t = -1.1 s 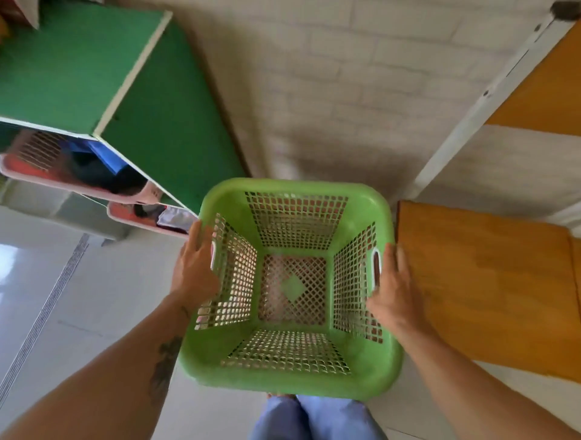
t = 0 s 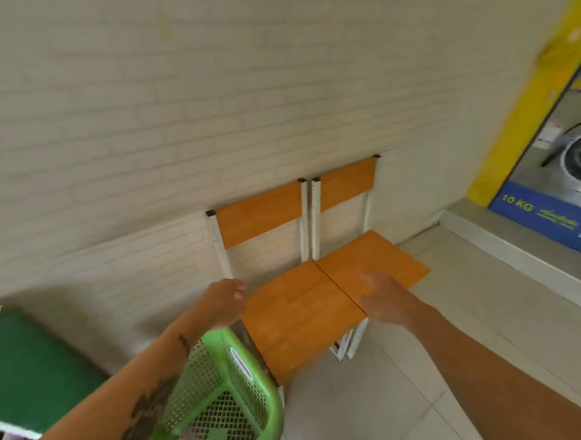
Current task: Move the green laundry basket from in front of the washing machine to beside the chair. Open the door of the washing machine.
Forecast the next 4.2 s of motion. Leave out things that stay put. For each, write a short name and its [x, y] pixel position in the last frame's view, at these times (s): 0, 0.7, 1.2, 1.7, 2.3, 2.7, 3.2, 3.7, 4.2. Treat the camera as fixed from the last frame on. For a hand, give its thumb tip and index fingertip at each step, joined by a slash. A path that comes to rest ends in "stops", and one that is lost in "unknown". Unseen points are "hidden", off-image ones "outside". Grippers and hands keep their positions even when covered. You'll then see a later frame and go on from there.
left hand: [239, 296]/[248, 287] outside outside outside outside outside outside outside outside
right hand: [360, 297]/[359, 280] outside outside outside outside outside outside outside outside

